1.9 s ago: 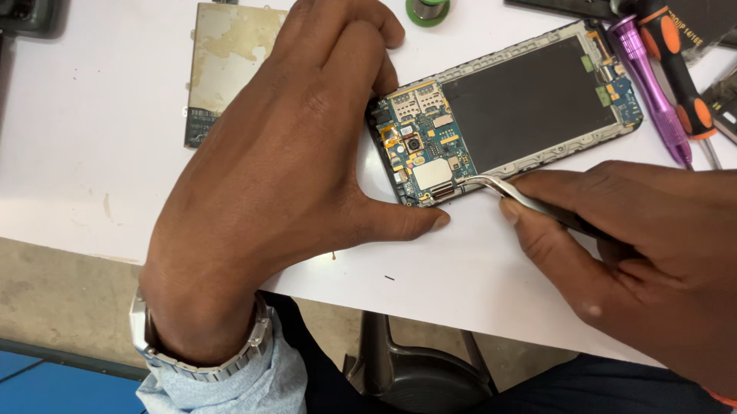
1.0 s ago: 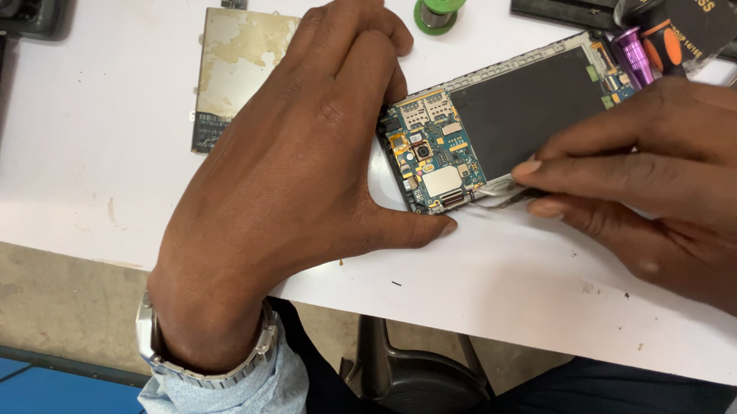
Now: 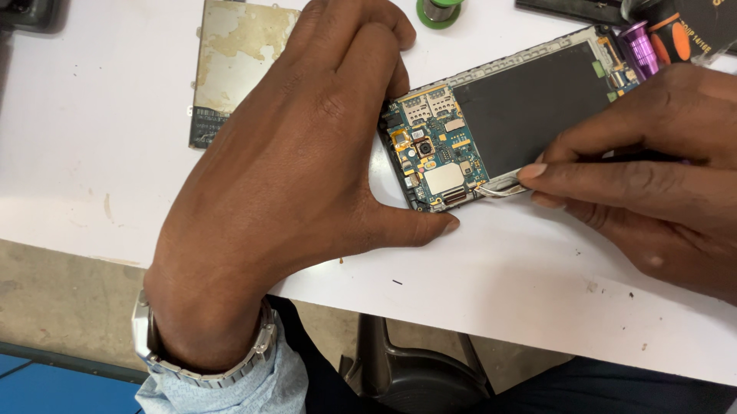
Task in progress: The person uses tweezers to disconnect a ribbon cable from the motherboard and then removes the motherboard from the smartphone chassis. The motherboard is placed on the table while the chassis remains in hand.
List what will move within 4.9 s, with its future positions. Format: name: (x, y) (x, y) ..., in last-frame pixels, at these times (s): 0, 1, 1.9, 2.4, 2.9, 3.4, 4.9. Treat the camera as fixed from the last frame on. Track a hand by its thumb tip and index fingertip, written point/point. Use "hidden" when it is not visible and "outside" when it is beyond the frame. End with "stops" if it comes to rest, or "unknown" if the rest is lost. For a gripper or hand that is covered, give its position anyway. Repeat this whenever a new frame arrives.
curved tweezers with black handle: (541, 184) (534, 184) (533, 182) (533, 181) (531, 180) (533, 180) (530, 197)
right hand: (534, 214)/(518, 186) (529, 199)/(517, 183) (532, 200)/(525, 180) (534, 201)/(527, 181) (532, 201)/(521, 182) (529, 200)/(527, 183) (534, 215)/(526, 194)

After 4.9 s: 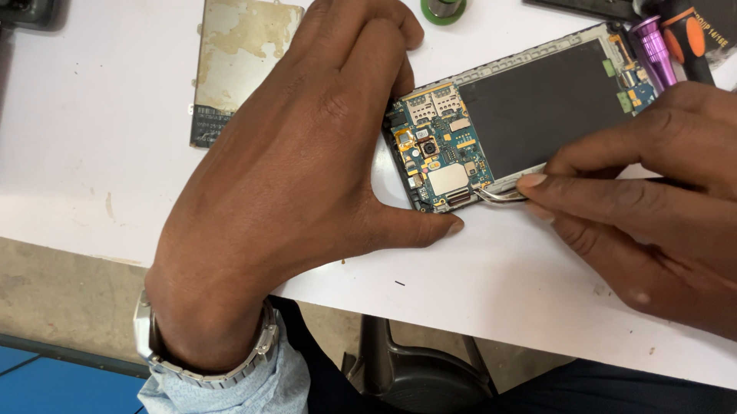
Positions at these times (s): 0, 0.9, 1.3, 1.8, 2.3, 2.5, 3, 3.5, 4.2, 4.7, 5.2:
opened smartphone with exposed motherboard: (518, 117) (522, 115) (524, 101) (517, 87) (534, 119) (532, 123) (530, 117) (533, 114) (538, 115) (558, 143) (579, 145)
curved tweezers with black handle: (536, 195) (619, 131) (603, 81) (538, 165) (561, 237) (563, 253) (559, 244) (559, 236) (567, 228) (585, 238) (625, 242)
left hand: (443, 222)/(411, 70) (449, 233)/(409, 90) (433, 68)/(405, 19) (443, 90)/(410, 40) (462, 135)/(440, 83) (458, 149)/(437, 93) (466, 134)/(440, 83) (468, 129)/(438, 69) (387, 72)/(421, 50) (392, 64)/(415, 49) (401, 59)/(429, 31)
right hand: (539, 215)/(532, 193) (568, 145)/(595, 109) (551, 124)/(577, 60) (503, 169)/(486, 144) (514, 232)/(498, 187) (513, 238)/(499, 205) (509, 236)/(502, 197) (516, 234)/(505, 187) (522, 224)/(517, 189) (577, 243)/(567, 224) (567, 257)/(593, 224)

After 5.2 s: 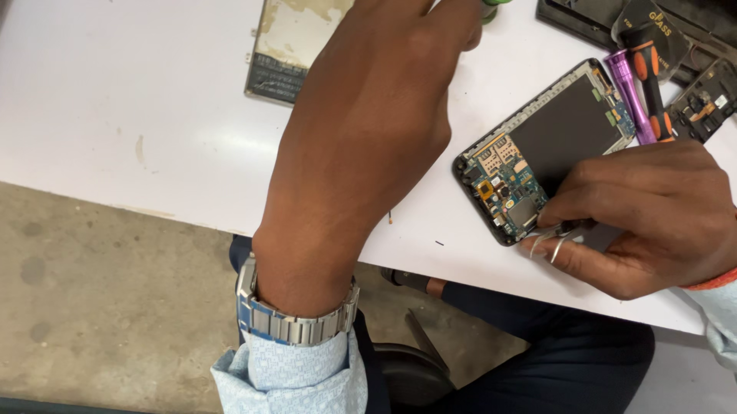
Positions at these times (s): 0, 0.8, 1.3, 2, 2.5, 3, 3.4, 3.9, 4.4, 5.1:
opened smartphone with exposed motherboard: (545, 149) (541, 146) (525, 133) (492, 119) (463, 100) (458, 94) (449, 107) (486, 83) (586, 41) (592, 129)
curved tweezers with black handle: (578, 229) (570, 223) (589, 176) (530, 147) (525, 100) (489, 90) (481, 96) (512, 91) (621, 78) (637, 163)
left hand: (427, 52)/(462, 29) (451, 91)/(448, 129) (429, 82)/(444, 95) (399, 69)/(416, 71) (370, 36)/(390, 39) (372, 10)/(385, 7) outside (441, 21)/(443, 1) outside (536, 40)/(578, 18)
right hand: (532, 244)/(553, 215) (525, 233)/(542, 211) (529, 163)/(559, 157) (486, 167)/(490, 142) (483, 100)/(491, 86) (457, 133)/(454, 29) (441, 153)/(440, 44) (465, 127)/(505, 43) (529, 82)/outside (521, 198)/(620, 66)

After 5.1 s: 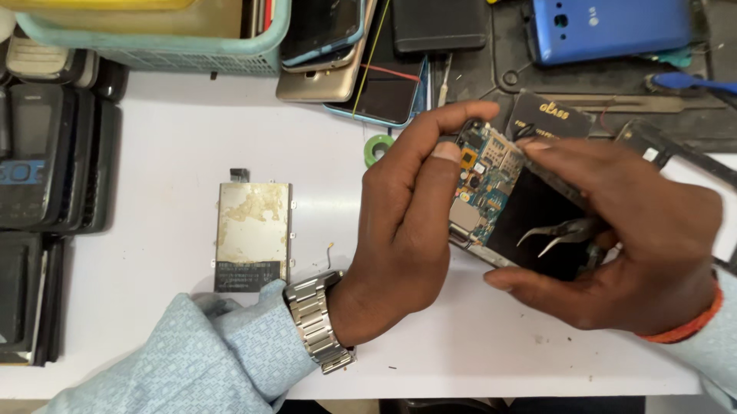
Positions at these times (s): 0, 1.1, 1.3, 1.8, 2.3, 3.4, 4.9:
opened smartphone with exposed motherboard: (527, 209) (522, 176) (532, 180) (533, 179) (534, 182) (525, 191) (518, 198)
curved tweezers with black handle: (582, 230) (552, 236) (542, 234) (538, 230) (541, 230) (557, 208) (519, 236)
left hand: (448, 152)/(486, 115) (422, 129)/(448, 106) (428, 128)/(456, 107) (432, 120)/(464, 101) (429, 129)/(462, 101) (433, 122)/(466, 101) (455, 125)/(486, 107)
right hand: (490, 273)/(539, 145) (517, 226)/(518, 186) (512, 242)/(507, 207) (512, 248)/(517, 214) (521, 243)/(520, 208) (531, 221)/(561, 200) (507, 248)/(507, 227)

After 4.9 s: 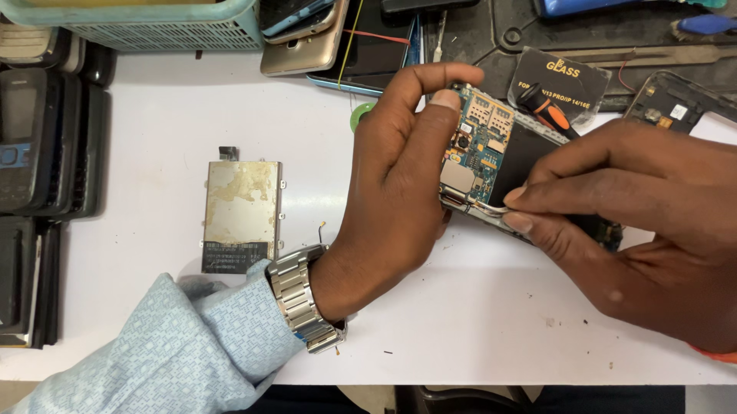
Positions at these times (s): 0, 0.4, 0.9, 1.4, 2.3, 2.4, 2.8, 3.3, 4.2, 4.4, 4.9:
opened smartphone with exposed motherboard: (526, 170) (522, 172) (519, 172) (519, 174) (518, 177) (517, 178) (518, 178) (523, 180) (541, 163) (541, 154) (548, 147)
curved tweezers with black handle: (530, 214) (525, 216) (519, 219) (524, 216) (520, 226) (519, 226) (522, 227) (528, 204) (557, 284) (540, 281) (532, 280)
left hand: (453, 94)/(488, 73) (445, 104)/(477, 87) (443, 101)/(473, 84) (441, 110)/(471, 92) (441, 107)/(473, 85) (440, 110)/(469, 90) (435, 115)/(465, 95) (439, 122)/(465, 101) (451, 111)/(473, 76) (448, 112)/(465, 75) (453, 107)/(468, 67)
right hand: (518, 227)/(517, 204) (516, 225)/(518, 205) (530, 232)/(523, 208) (519, 221)/(521, 204) (516, 237)/(515, 213) (519, 233)/(517, 213) (517, 242)/(520, 218) (510, 215)/(506, 207) (495, 275)/(503, 224) (525, 270)/(483, 221) (526, 268)/(471, 221)

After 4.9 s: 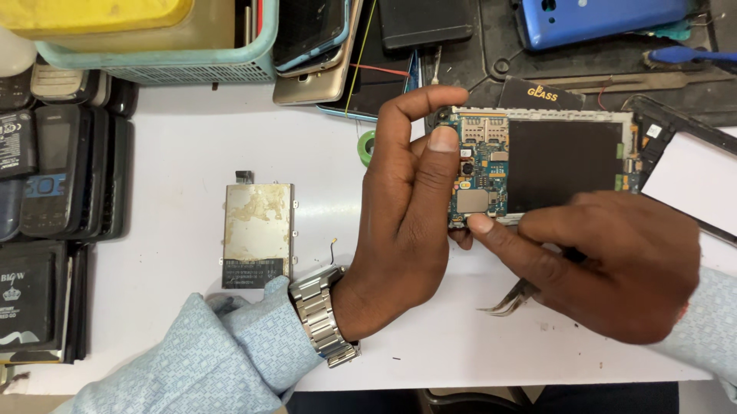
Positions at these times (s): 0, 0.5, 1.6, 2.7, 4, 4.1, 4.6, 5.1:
opened smartphone with exposed motherboard: (537, 166) (534, 156) (533, 148) (543, 157) (539, 156) (538, 158) (531, 155) (532, 155)
curved tweezers with black handle: (527, 286) (527, 291) (549, 271) (601, 238) (615, 236) (614, 246) (575, 276) (578, 272)
left hand: (449, 131)/(462, 92) (435, 137)/(451, 101) (440, 133)/(449, 93) (468, 138)/(470, 101) (471, 137)/(473, 101) (470, 135)/(472, 99) (458, 128)/(466, 87) (452, 138)/(462, 98)
right hand: (522, 275)/(468, 231) (528, 274)/(472, 231) (498, 242)/(500, 218) (509, 227)/(526, 185) (519, 226)/(534, 186) (516, 233)/(532, 204) (521, 243)/(508, 221) (525, 242)/(508, 217)

